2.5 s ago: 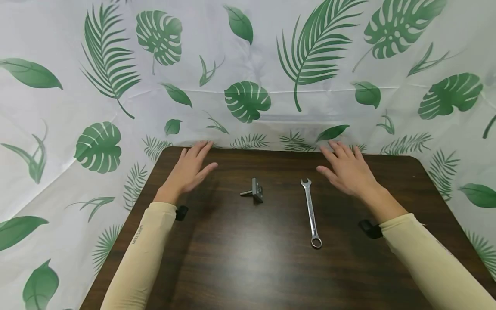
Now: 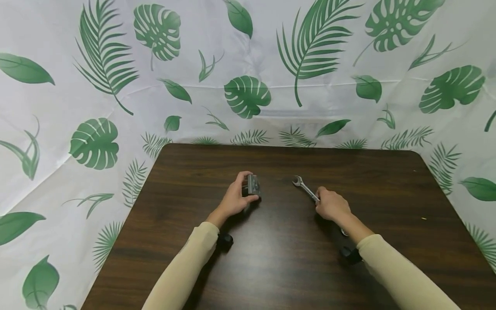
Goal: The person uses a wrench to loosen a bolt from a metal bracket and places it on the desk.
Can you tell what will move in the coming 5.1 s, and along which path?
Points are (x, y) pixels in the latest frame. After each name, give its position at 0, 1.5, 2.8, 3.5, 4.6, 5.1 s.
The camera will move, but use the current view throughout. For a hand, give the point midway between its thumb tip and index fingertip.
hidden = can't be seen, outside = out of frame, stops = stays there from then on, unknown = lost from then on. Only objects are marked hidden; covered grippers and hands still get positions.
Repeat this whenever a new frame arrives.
silver combination wrench: (320, 204) (298, 211) (302, 199) (308, 179) (285, 224) (276, 231)
right hand: (319, 201) (286, 204) (288, 196) (294, 181) (277, 215) (267, 218)

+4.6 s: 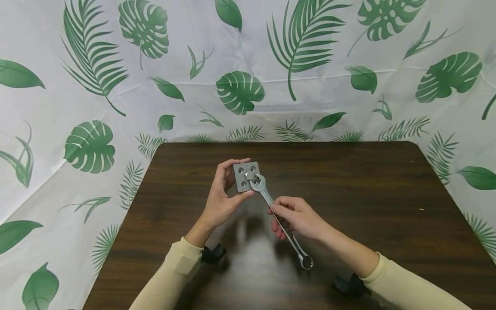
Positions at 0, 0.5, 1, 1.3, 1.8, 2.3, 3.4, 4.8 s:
square metal bracket with bolt: (247, 177) (248, 177) (252, 177) (252, 177) (251, 178) (252, 178) (258, 184) (245, 173)
silver combination wrench: (281, 221) (272, 229) (267, 225) (274, 220) (289, 197) (293, 181) (290, 150) (276, 213)
left hand: (249, 177) (249, 178) (253, 178) (253, 178) (254, 179) (253, 179) (259, 184) (247, 174)
right hand: (272, 212) (263, 216) (260, 212) (267, 210) (280, 197) (284, 184) (285, 161) (276, 211)

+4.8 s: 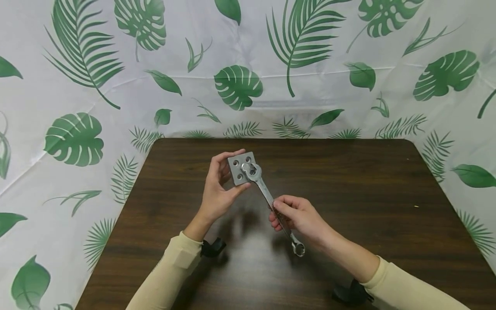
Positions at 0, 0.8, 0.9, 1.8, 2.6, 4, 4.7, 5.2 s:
square metal bracket with bolt: (243, 169) (245, 169) (245, 169) (248, 171) (253, 177) (247, 170) stops
silver combination wrench: (274, 208) (266, 215) (267, 214) (289, 173) (278, 144) (292, 191) (268, 224) (273, 216)
left hand: (245, 170) (246, 170) (246, 170) (249, 173) (255, 177) (248, 171) stops
right hand: (274, 207) (264, 209) (265, 208) (281, 176) (276, 149) (281, 187) (263, 212) (269, 206)

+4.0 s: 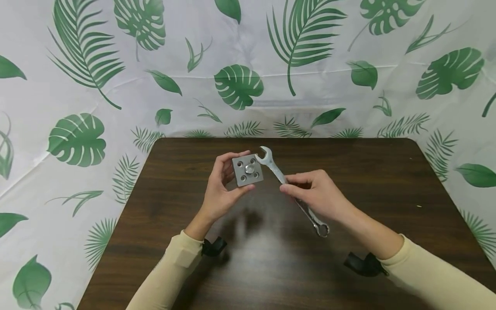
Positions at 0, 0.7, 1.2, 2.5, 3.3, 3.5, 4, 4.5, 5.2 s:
square metal bracket with bolt: (247, 171) (248, 169) (246, 169) (253, 171) (261, 179) (262, 180) (266, 182) (262, 178) (257, 170)
silver combination wrench: (293, 191) (268, 225) (273, 217) (295, 175) (285, 138) (277, 134) (259, 131) (289, 125) (304, 200)
left hand: (249, 171) (249, 171) (248, 170) (254, 172) (262, 180) (264, 182) (267, 183) (262, 179) (258, 172)
right hand: (282, 187) (264, 212) (269, 206) (284, 175) (280, 148) (274, 145) (261, 144) (282, 132) (295, 194)

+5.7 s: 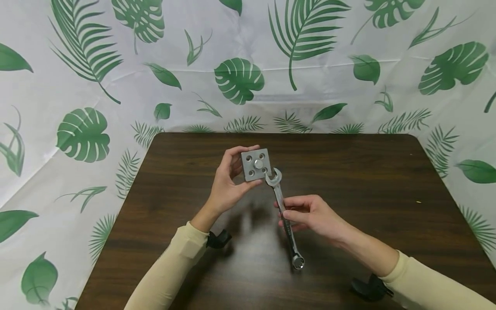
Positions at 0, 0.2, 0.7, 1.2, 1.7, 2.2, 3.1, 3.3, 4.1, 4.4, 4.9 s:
square metal bracket with bolt: (257, 164) (257, 164) (257, 166) (258, 166) (258, 167) (257, 166) (255, 167) (255, 167) (262, 172) (265, 174) (269, 177)
silver combination wrench: (285, 218) (279, 219) (271, 219) (271, 219) (275, 215) (279, 210) (300, 175) (301, 170) (289, 139) (279, 130) (256, 127)
left hand: (257, 165) (258, 165) (258, 166) (258, 167) (259, 168) (258, 167) (257, 168) (257, 168) (264, 173) (266, 175) (270, 178)
right hand: (282, 210) (276, 209) (268, 208) (268, 210) (272, 203) (274, 204) (290, 178) (292, 173) (288, 142) (278, 131) (256, 133)

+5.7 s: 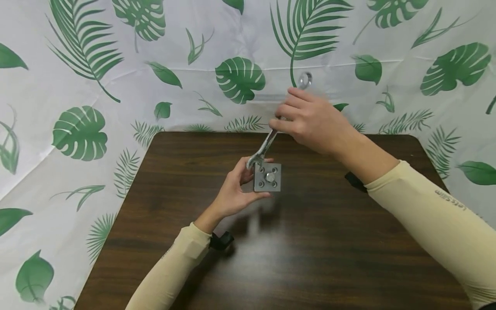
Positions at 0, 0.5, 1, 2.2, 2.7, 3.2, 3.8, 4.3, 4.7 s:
square metal bracket with bolt: (267, 177) (259, 170) (257, 164) (258, 165) (261, 168) (261, 167) (263, 170) (268, 175) (272, 178)
silver combination wrench: (280, 122) (296, 162) (291, 209) (286, 209) (292, 201) (303, 181) (301, 148) (285, 129) (263, 124)
left hand: (269, 178) (261, 171) (258, 165) (259, 166) (262, 169) (262, 168) (264, 171) (269, 176) (272, 178)
right hand: (278, 121) (291, 166) (289, 201) (283, 201) (284, 199) (294, 180) (299, 151) (282, 137) (264, 136)

